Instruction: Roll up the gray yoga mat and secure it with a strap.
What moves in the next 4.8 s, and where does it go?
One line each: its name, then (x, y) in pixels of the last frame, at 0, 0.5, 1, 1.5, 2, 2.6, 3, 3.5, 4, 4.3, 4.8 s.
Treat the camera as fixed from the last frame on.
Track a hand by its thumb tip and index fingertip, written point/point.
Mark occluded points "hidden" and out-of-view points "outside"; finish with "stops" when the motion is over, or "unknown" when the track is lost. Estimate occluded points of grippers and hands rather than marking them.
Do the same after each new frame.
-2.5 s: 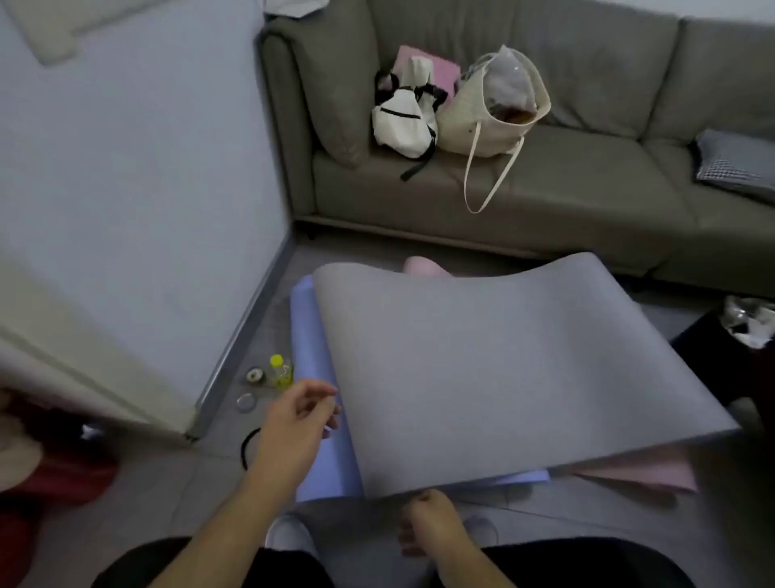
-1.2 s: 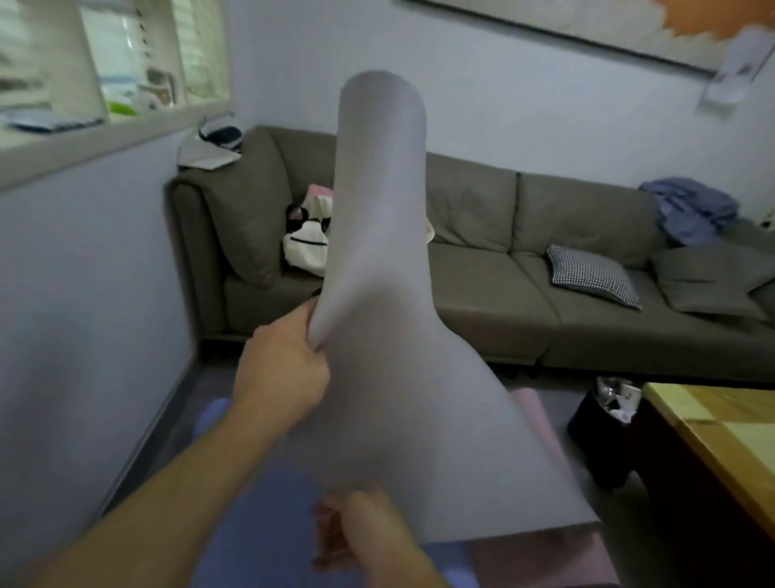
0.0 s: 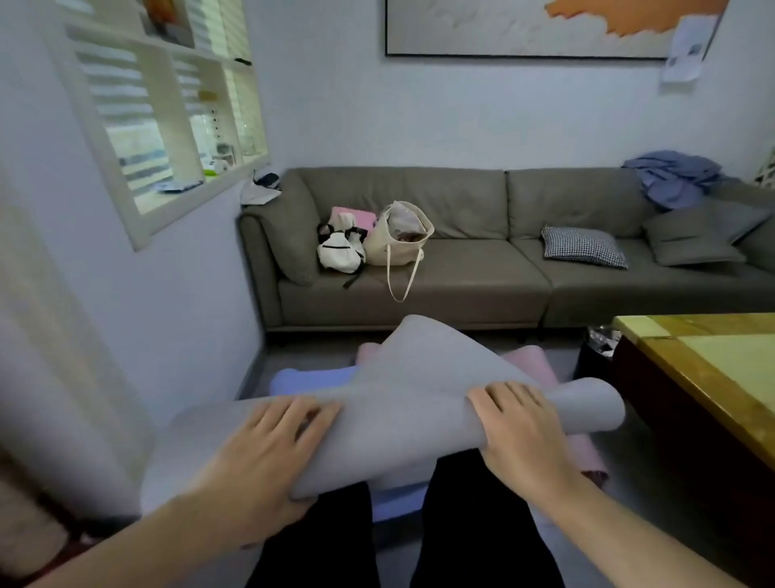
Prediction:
gray yoga mat: (406, 412) (400, 457) (372, 435) (371, 440) (357, 462) (364, 465) (367, 469) (361, 470) (359, 467) stops
left hand: (305, 519)/(329, 410) (323, 534)/(318, 481) (320, 525)/(301, 482) (303, 501)/(282, 472) (278, 542)/(257, 524) (255, 565)/(247, 521) (338, 554)/(298, 539) (333, 561)/(301, 534) (326, 551)/(296, 527) (327, 561)/(290, 533) (324, 565)/(286, 553)
right hand: (500, 434)/(479, 403) (475, 538)/(458, 493) (436, 455)/(431, 450) (414, 503)/(436, 462) (425, 521)/(438, 472) (505, 516)/(501, 504) (501, 522)/(493, 503) (410, 526)/(410, 506) (416, 540)/(417, 515) (408, 539)/(412, 512) (396, 536)/(408, 483)

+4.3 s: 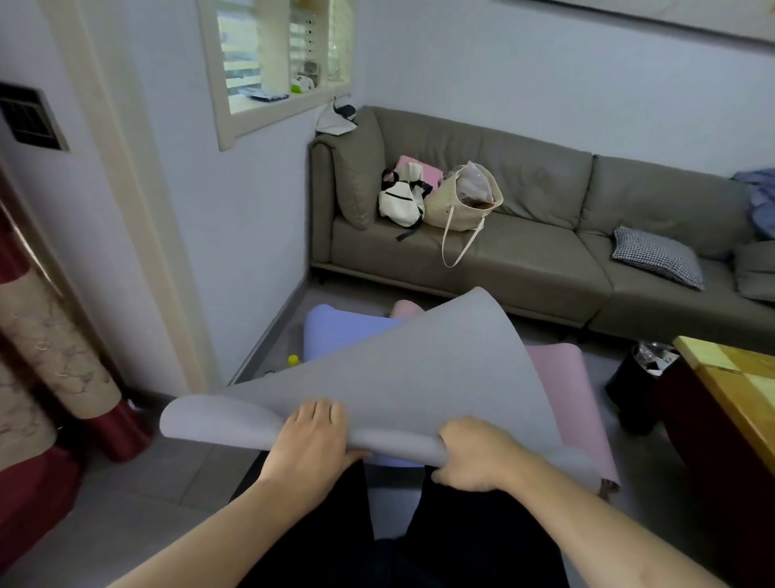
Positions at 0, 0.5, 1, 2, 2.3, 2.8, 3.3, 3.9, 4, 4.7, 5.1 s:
gray yoga mat: (406, 398) (403, 396) (404, 397) (388, 397) (402, 394) stops
left hand: (358, 472)/(332, 438) (355, 475)/(326, 454) (370, 452)/(325, 448) (308, 461)/(271, 454) (291, 446)/(273, 447) (290, 424)/(268, 435) (312, 429)/(270, 445) (318, 409)/(278, 430) (314, 409)/(279, 413) (312, 416)/(323, 414) (332, 464)/(313, 437)
right hand: (439, 475)/(445, 454) (430, 469)/(450, 427) (455, 475)/(480, 459) (450, 470)/(483, 444) (478, 462)/(508, 456) (481, 450)/(517, 444) (468, 432)/(499, 451) (464, 425)/(495, 432) (469, 425)/(502, 441) (460, 427)/(484, 428) (454, 453)/(479, 442)

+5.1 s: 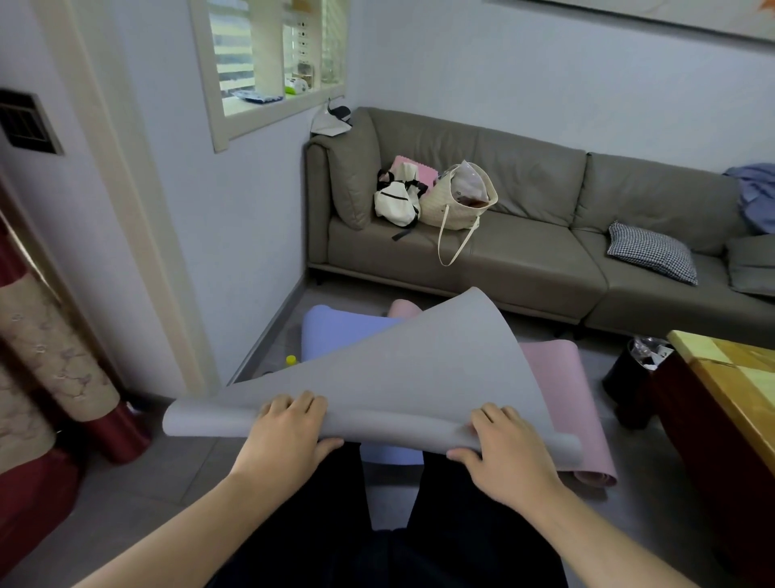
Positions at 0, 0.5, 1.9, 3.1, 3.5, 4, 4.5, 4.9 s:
left hand: (328, 460)/(310, 433) (325, 448)/(315, 430) (359, 451)/(329, 430) (351, 426)/(339, 405) (349, 425)/(348, 399) (346, 439)/(351, 407) (359, 438)/(350, 408) (359, 439)/(353, 413)
right hand: (449, 447)/(473, 436) (461, 416)/(474, 421) (425, 443)/(444, 411) (456, 446)/(450, 424) (459, 448)/(451, 429) (453, 441)/(445, 420) (454, 455)/(445, 433) (456, 453)/(446, 425)

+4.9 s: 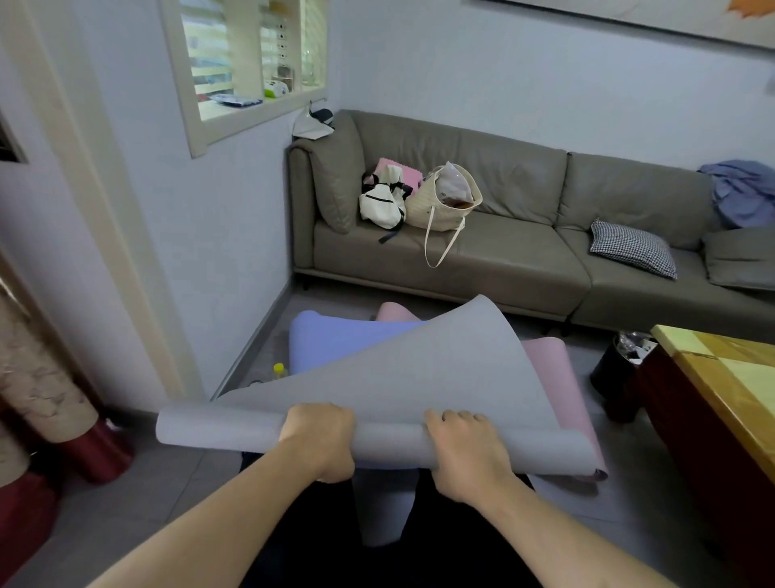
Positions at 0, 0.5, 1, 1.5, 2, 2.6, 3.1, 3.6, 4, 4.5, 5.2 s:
left hand: (349, 451)/(342, 424) (346, 449)/(341, 422) (344, 465)/(344, 426) (348, 448)/(346, 425) (345, 446)/(348, 419) (340, 456)/(347, 422) (352, 451)/(353, 415) (351, 458)/(349, 429) (344, 471)/(352, 424) (356, 460)/(361, 421) (359, 474)/(362, 440)
right hand: (449, 461)/(437, 433) (441, 467)/(434, 436) (436, 454)/(426, 432) (433, 470)/(428, 436) (431, 455)/(423, 429) (432, 450)/(424, 424) (435, 455)/(428, 431) (426, 483)/(426, 441) (426, 454)/(420, 426) (421, 459)/(415, 425) (413, 464)/(411, 428)

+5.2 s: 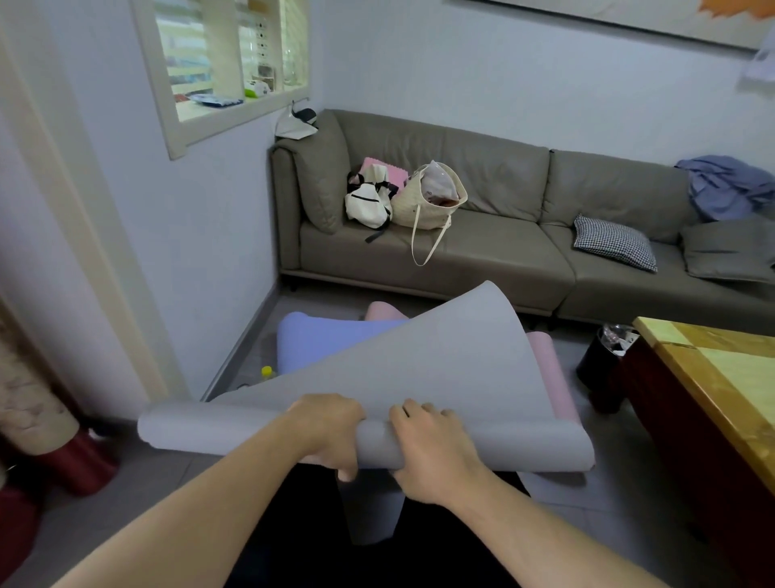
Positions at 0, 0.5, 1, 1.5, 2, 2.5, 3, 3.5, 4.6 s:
left hand: (348, 474)/(351, 440) (355, 455)/(358, 421) (340, 476)/(351, 430) (350, 473)/(354, 437) (344, 460)/(355, 423) (350, 481)/(353, 448) (364, 452)/(359, 414) (342, 472)/(350, 426) (373, 465)/(361, 419)
right hand: (402, 462)/(400, 426) (398, 458)/(397, 422) (398, 456)/(395, 421) (409, 481)/(404, 438) (411, 482)/(403, 441) (407, 477)/(401, 438) (402, 481)/(398, 439) (401, 450)/(394, 417) (384, 472)/(393, 430)

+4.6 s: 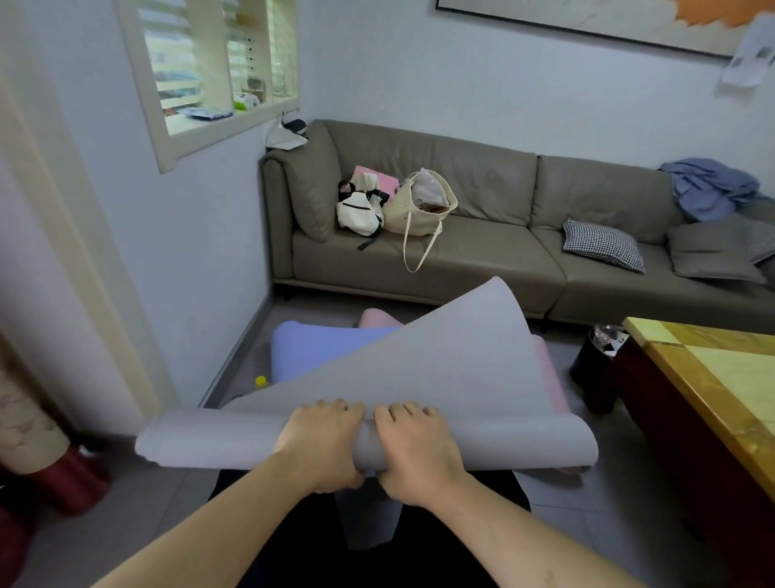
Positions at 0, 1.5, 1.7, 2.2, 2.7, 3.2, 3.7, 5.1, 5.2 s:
left hand: (366, 471)/(354, 426) (347, 427)/(326, 417) (198, 406)/(185, 423) (189, 427)/(196, 426) (215, 430)/(218, 411) (218, 437)/(224, 417) (219, 431)/(221, 431) (327, 486)/(334, 431) (333, 464)/(337, 418)
right hand: (378, 478)/(386, 436) (394, 473)/(389, 429) (397, 469)/(389, 424) (354, 485)/(359, 429) (365, 477)/(377, 436) (350, 488)/(364, 432) (365, 501)/(361, 423) (415, 459)/(411, 425) (412, 459)/(405, 425)

